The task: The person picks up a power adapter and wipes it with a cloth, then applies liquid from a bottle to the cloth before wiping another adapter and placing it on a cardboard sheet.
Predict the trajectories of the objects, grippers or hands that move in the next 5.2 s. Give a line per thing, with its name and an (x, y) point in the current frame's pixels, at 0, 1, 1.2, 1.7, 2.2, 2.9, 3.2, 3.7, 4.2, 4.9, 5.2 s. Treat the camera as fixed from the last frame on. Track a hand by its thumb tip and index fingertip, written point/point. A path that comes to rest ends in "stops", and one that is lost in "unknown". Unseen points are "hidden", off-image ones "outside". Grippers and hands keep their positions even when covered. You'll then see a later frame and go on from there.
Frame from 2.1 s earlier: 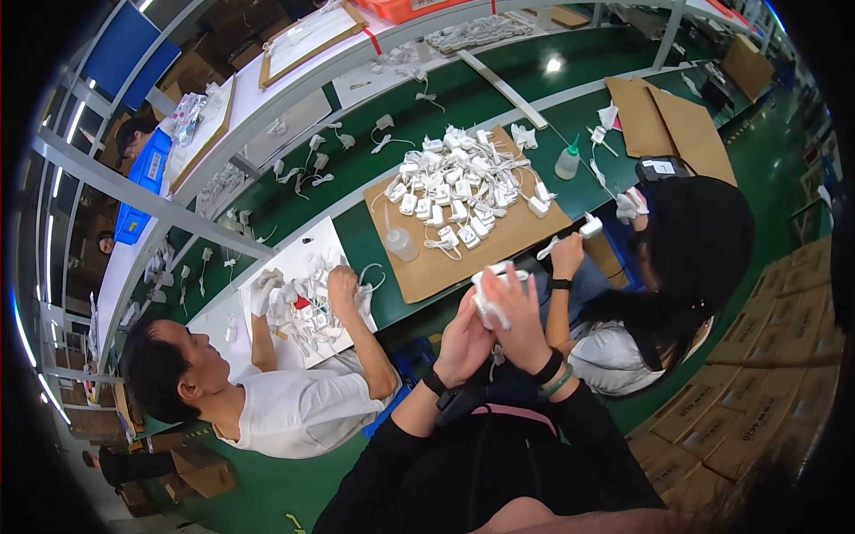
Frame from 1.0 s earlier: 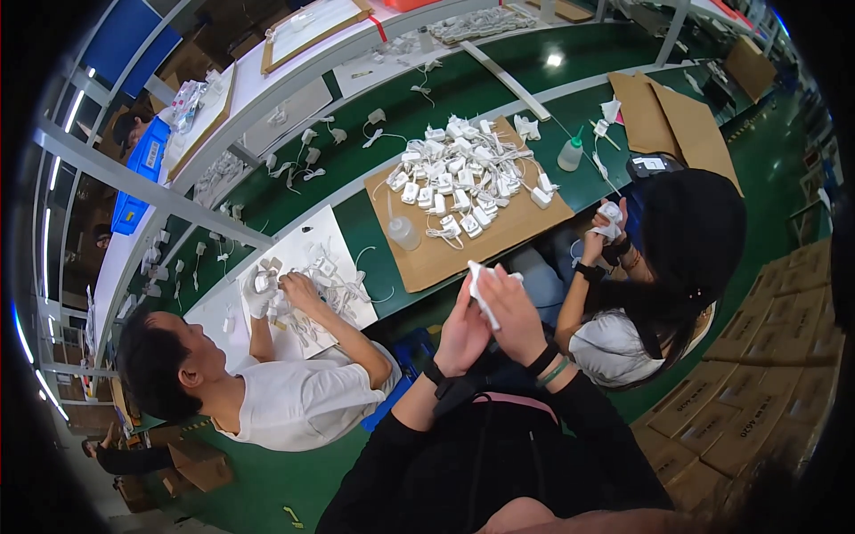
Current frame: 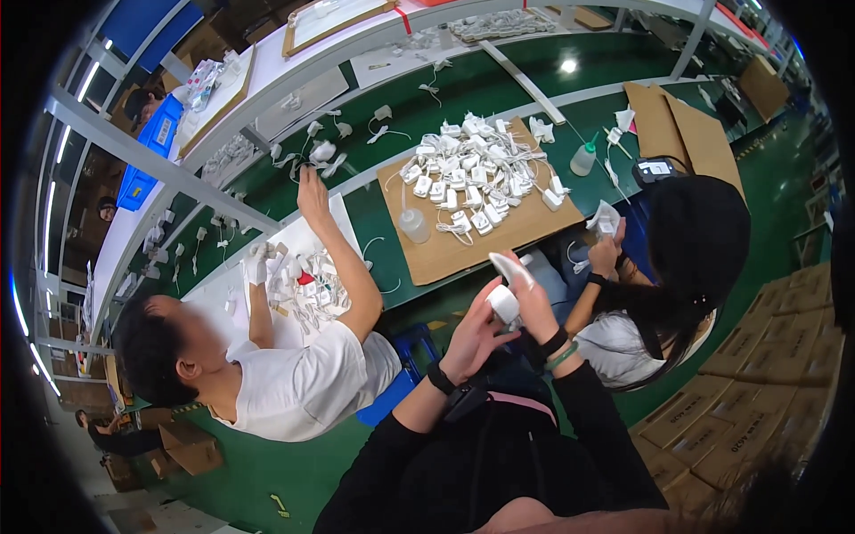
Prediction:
white cloth glove: (510, 268) (519, 288) (518, 306) (516, 326) (504, 324) (529, 334) (542, 341) (538, 260) (457, 283) (489, 271) (492, 274)
white power adapter: (504, 304) (422, 263) (363, 253) hidden hidden hidden hidden hidden hidden hidden hidden
white power adapter: hidden hidden hidden hidden hidden (433, 173) (423, 158) (449, 260) (457, 305) hidden hidden
left hand: (491, 302)/(499, 281) (428, 272)/(405, 256) (374, 253)/(356, 246) (402, 278)/(402, 279) (459, 206)/(458, 199) (446, 170)/(427, 164) (438, 156)/(417, 148) (457, 265)/(443, 235) (432, 281)/(457, 272) (446, 272)/(483, 258) (450, 269)/(482, 257)
right hand: (509, 285)/(508, 258) (527, 288)/(516, 274) (530, 307)/(519, 300) (524, 325)/(512, 319) (514, 326)/(503, 319) (540, 335)/(527, 326) (552, 340)/(538, 332) (544, 285)/(532, 260) (455, 305)/(448, 272) (478, 304)/(473, 271) (488, 304)/(483, 272)

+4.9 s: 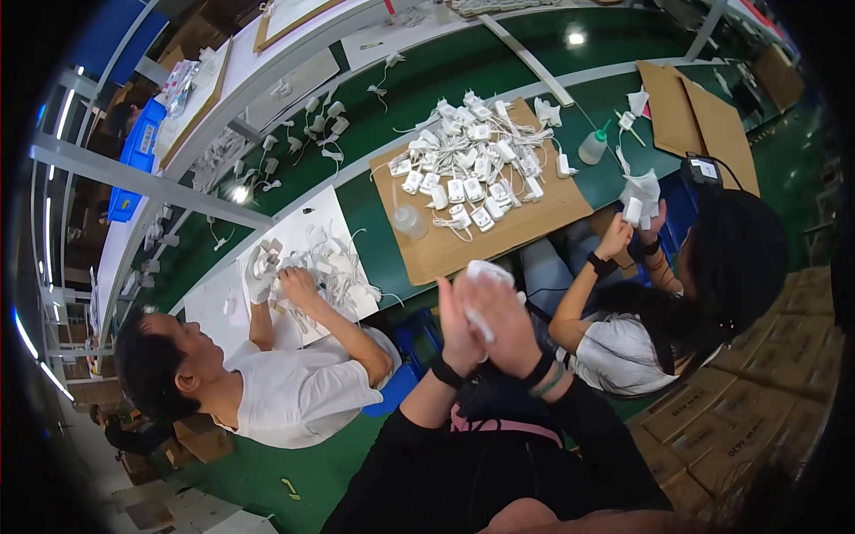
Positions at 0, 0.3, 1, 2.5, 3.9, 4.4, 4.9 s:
white cloth glove: (486, 283) (490, 286) (495, 300) (499, 307) (499, 316) (539, 330) (544, 338)
white power adapter: hidden hidden (494, 273) (469, 305) (353, 259) (359, 264) hidden
left hand: (439, 281)/(481, 265) (443, 279)/(479, 263) (508, 318)/(472, 262) (480, 304)/(482, 289) (361, 258)/(360, 254) (477, 220)/(483, 211) (458, 158)/(445, 135)
right hand: (473, 320)/(467, 284) (484, 319)/(478, 286) (490, 326)/(486, 296) (491, 331)/(492, 291) (508, 313)/(497, 297) (552, 327)/(536, 318) (562, 339)/(546, 325)

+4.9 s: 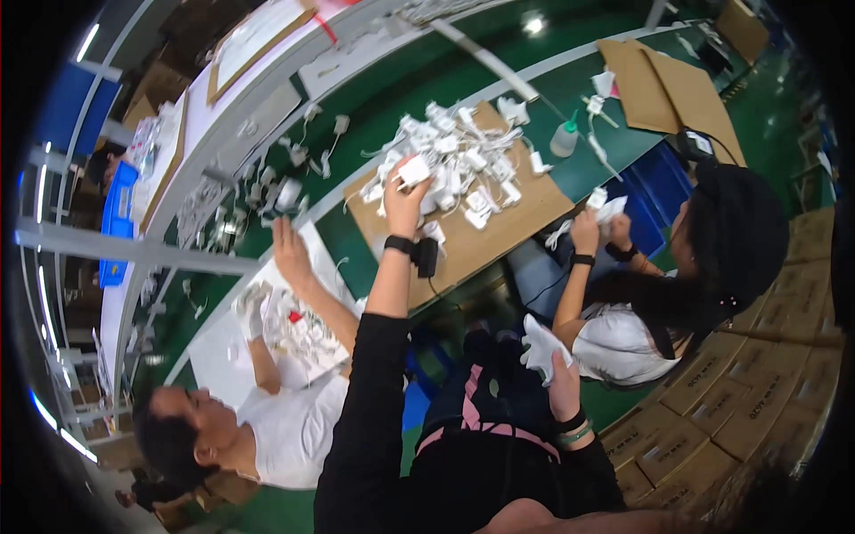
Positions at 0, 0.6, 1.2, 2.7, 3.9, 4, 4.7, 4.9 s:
white cloth glove: (542, 347) (549, 354) (552, 349) (493, 302) (492, 328) (496, 318) (490, 341) (460, 350)
white power adapter: (413, 171) (381, 146) (400, 143) (482, 323) (478, 360) (480, 360) (459, 379) (458, 378)
left hand: (433, 178)/(416, 157) (412, 154)/(396, 127) (397, 148)/(393, 129) (472, 312)/(508, 307) (482, 353)/(496, 326) (487, 354)/(495, 325) (487, 372)/(474, 343) (482, 371)/(470, 347)
right hand: (560, 346)/(544, 334) (566, 354)/(549, 338) (570, 349)/(553, 329) (496, 345)/(490, 307) (494, 354)/(482, 323) (493, 354)/(482, 324) (495, 335)/(472, 318) (482, 382)/(470, 346)

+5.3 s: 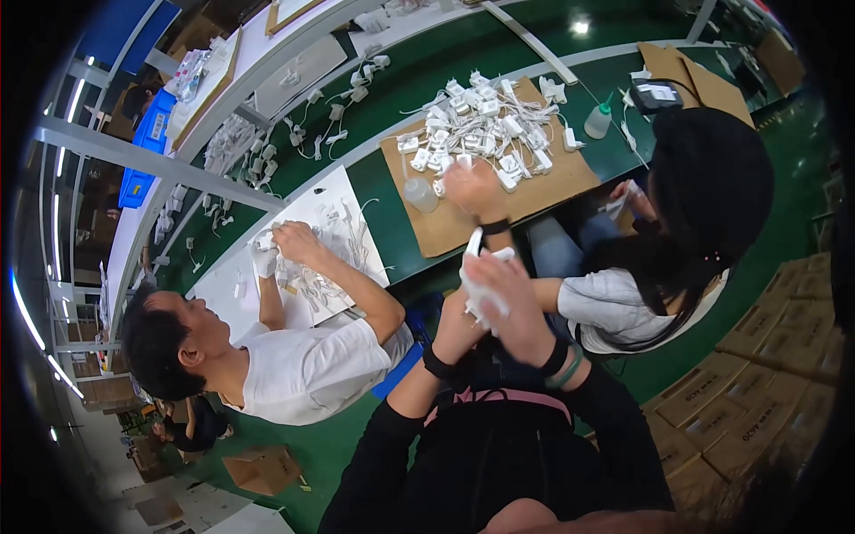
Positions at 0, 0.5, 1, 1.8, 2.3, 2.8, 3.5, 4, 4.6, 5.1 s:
white cloth glove: (481, 278) (490, 296) (497, 281) (486, 281) (539, 266) (554, 303) (575, 296) (575, 308) (573, 314) (532, 243)
white power adapter: (474, 307) (475, 264) (479, 266) (419, 242) (396, 234) (374, 220) stops
white power adapter: hidden hidden hidden hidden hidden hidden (451, 182) (419, 103) (367, 66) (497, 236)
left hand: (496, 307)/(493, 286) (479, 272)/(481, 250) (474, 264)/(486, 245) (480, 274)/(496, 263) (393, 231)/(400, 231) (454, 194)/(453, 181) (456, 193)/(449, 161) (427, 104)/(421, 94) (305, 81)/(356, 56) (479, 224)/(507, 215)
right hand: (482, 306)/(475, 271) (494, 310)/(494, 274) (501, 301)/(500, 265) (484, 304)/(476, 272) (551, 257)/(530, 259) (572, 295)/(551, 294) (598, 293)/(577, 279) (595, 306)/(573, 293) (598, 312)/(576, 300) (531, 294)/(535, 250)

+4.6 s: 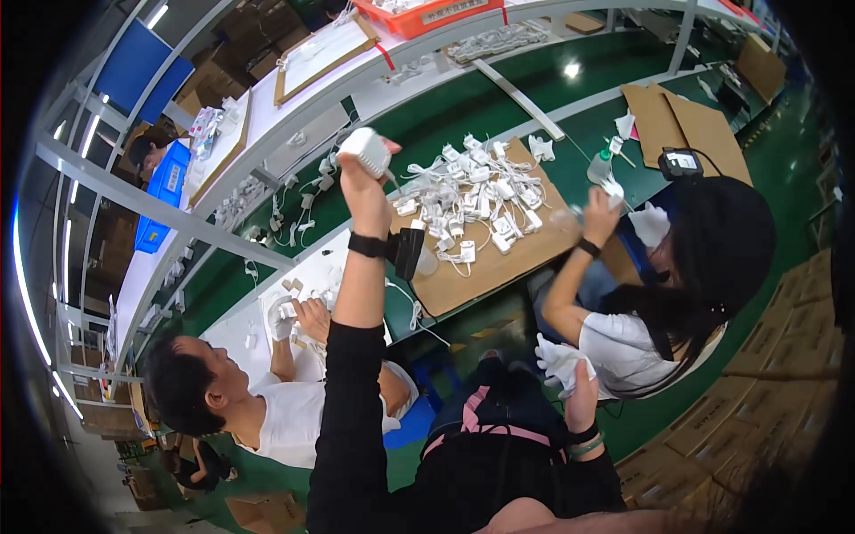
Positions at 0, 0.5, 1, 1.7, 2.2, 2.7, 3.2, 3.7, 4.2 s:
white cloth glove: (562, 363) (514, 307) (502, 307) (524, 305) (507, 312) (481, 323) (496, 316) (488, 333) (501, 315)
white power adapter: (366, 151) (487, 299) (484, 321) (481, 318) (497, 331) (495, 339) (493, 347) (496, 341) (499, 336)
left hand: (313, 166)/(357, 140) (470, 289)/(496, 279) (480, 314)/(517, 314) (461, 314)/(498, 317) (478, 324)/(508, 322) (501, 339)/(500, 320) (509, 354)/(508, 331) (507, 345)/(500, 323) (514, 346)/(510, 330)
right hand: (586, 360)/(565, 350) (514, 352)/(517, 313) (497, 346)/(490, 315) (512, 332)/(511, 300) (509, 318)/(507, 294) (488, 358)/(477, 329) (493, 329)/(483, 311) (490, 355)/(483, 329) (516, 313)/(503, 298)

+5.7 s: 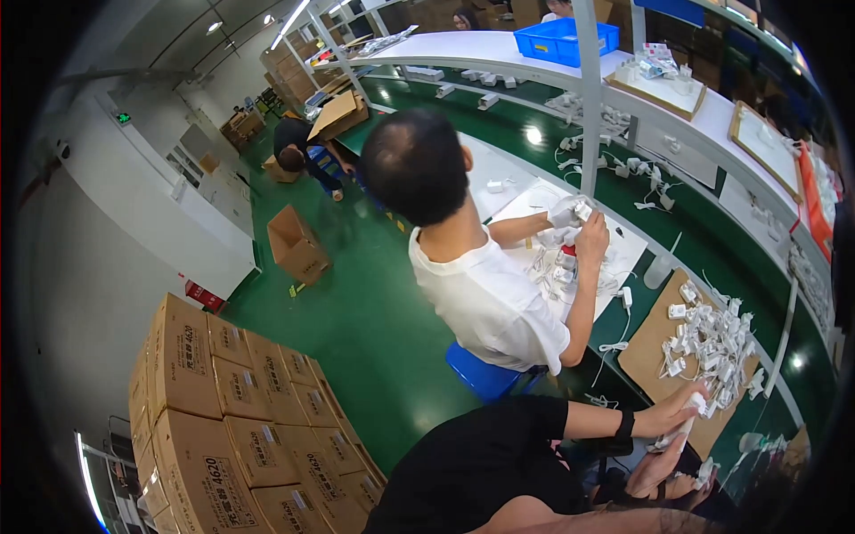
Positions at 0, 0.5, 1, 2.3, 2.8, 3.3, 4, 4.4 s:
white cloth glove: (676, 430) (685, 428) (710, 424) (682, 453) (678, 436) (672, 434) (681, 426) (664, 455)
white power adapter: (697, 405) (700, 405) (695, 386) (671, 427) hidden hidden hidden (670, 302)
left hand: (693, 413)/(704, 395) (696, 415)/(706, 400) (691, 400)/(700, 372) (663, 435)/(685, 417) (666, 415)/(670, 433) (659, 399)/(670, 422) (648, 413)/(653, 433) (676, 294)/(679, 291)
right hand: (683, 441)/(679, 426) (689, 440)/(685, 423) (715, 434)/(715, 422) (692, 466)/(693, 449) (644, 444)/(668, 426) (646, 442)/(667, 429) (644, 437)/(659, 419) (667, 468)/(665, 453)

